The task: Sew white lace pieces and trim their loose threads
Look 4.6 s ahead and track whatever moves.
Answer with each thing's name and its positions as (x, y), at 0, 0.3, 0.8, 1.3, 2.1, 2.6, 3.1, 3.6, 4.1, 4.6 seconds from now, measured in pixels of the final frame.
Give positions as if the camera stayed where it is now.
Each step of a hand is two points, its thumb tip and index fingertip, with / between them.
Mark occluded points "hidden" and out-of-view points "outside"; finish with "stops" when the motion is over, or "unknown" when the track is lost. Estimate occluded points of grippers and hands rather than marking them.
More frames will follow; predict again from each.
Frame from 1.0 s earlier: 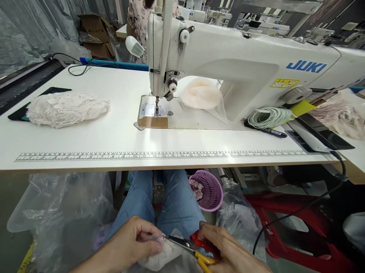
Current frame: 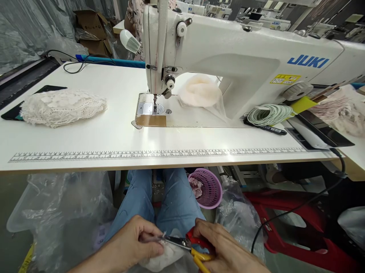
red and yellow handled scissors: (192, 248) (193, 245) (196, 250) (191, 249) (183, 236) (180, 231) (189, 238) (193, 252) (191, 250) (190, 250)
left hand: (167, 250)/(168, 254) (168, 248)/(166, 252) (167, 249)/(166, 252) (167, 250)/(166, 252) (166, 254)/(161, 256) (168, 248)/(155, 254) (166, 247)/(158, 251) (163, 252)/(156, 256) (165, 247)/(154, 254) (166, 247)/(158, 255)
right hand: (204, 268)/(196, 246) (201, 263)/(195, 243) (208, 267)/(199, 248) outside/(192, 246) outside/(179, 237) (169, 251)/(176, 228) (180, 258)/(185, 232) outside/(196, 250) outside/(195, 249) outside/(193, 249)

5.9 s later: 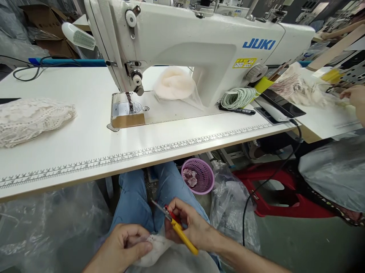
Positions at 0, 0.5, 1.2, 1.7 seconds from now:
red and yellow handled scissors: (175, 224) (191, 235) stops
right hand: (164, 240)/(173, 216) (189, 261)/(188, 229) (187, 261)/(192, 230) (186, 258)/(194, 229)

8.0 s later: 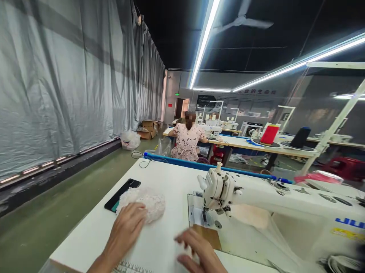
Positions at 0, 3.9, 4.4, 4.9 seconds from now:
right hand: (175, 245)/(171, 227) outside/(242, 264) outside/(242, 267) (249, 250)/(248, 252)

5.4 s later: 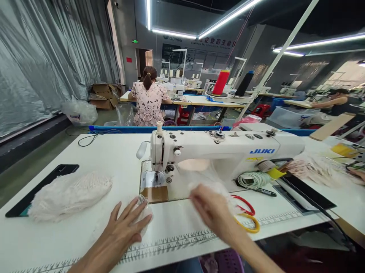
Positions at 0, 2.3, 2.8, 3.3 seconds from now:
white lace piece: (132, 216) hidden (138, 211) (138, 211)
white lace piece: (210, 193) (185, 214) stops
sheer mesh fabric piece: hidden (212, 177) (238, 252) outside
right hand: (193, 199)/(193, 203) (214, 178)/(213, 181) outside/(261, 262) outside

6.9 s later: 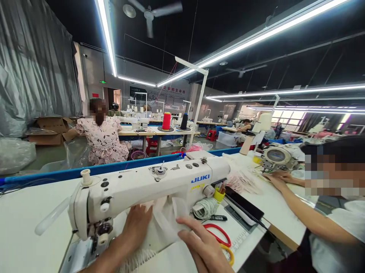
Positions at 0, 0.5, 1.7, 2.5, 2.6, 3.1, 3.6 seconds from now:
white lace piece: (143, 259) (143, 259) (143, 259) (153, 235) stops
sheer mesh fabric piece: (167, 224) outside outside outside outside outside outside
left hand: (146, 216)/(156, 205) outside outside outside outside outside outside
right hand: (189, 241)/(177, 238) outside outside (131, 264)/(125, 257) outside outside outside

